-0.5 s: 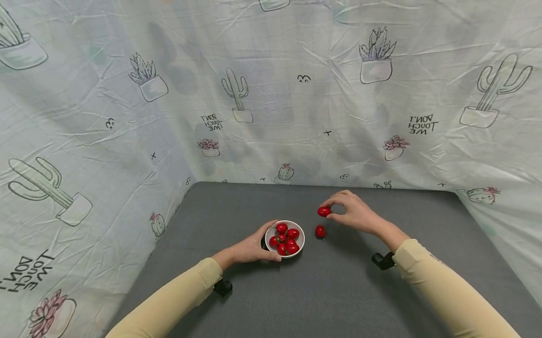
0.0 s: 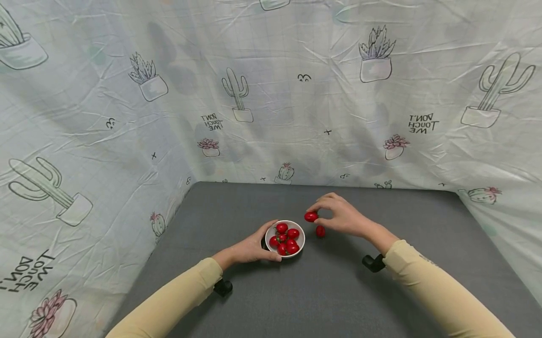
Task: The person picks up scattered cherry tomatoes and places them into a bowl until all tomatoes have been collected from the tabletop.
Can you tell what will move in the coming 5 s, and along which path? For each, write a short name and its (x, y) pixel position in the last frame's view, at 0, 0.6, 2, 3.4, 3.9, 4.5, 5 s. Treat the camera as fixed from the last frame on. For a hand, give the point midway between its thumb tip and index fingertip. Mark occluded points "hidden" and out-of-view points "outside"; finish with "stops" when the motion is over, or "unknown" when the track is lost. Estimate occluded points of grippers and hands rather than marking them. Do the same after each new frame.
red cherry tomato: (311, 216) (295, 225) (287, 239) stops
right hand: (309, 219) (293, 227) (287, 233) (312, 221) (315, 228) stops

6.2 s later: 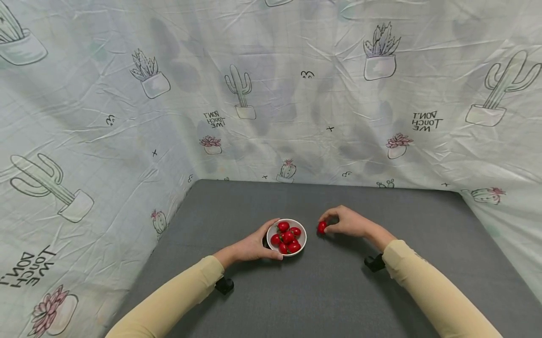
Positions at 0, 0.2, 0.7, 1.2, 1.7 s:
red cherry tomato: (322, 227) (321, 223) (313, 222) (304, 226) (299, 237)
right hand: (320, 228) (319, 225) (310, 222) (302, 227) (300, 230)

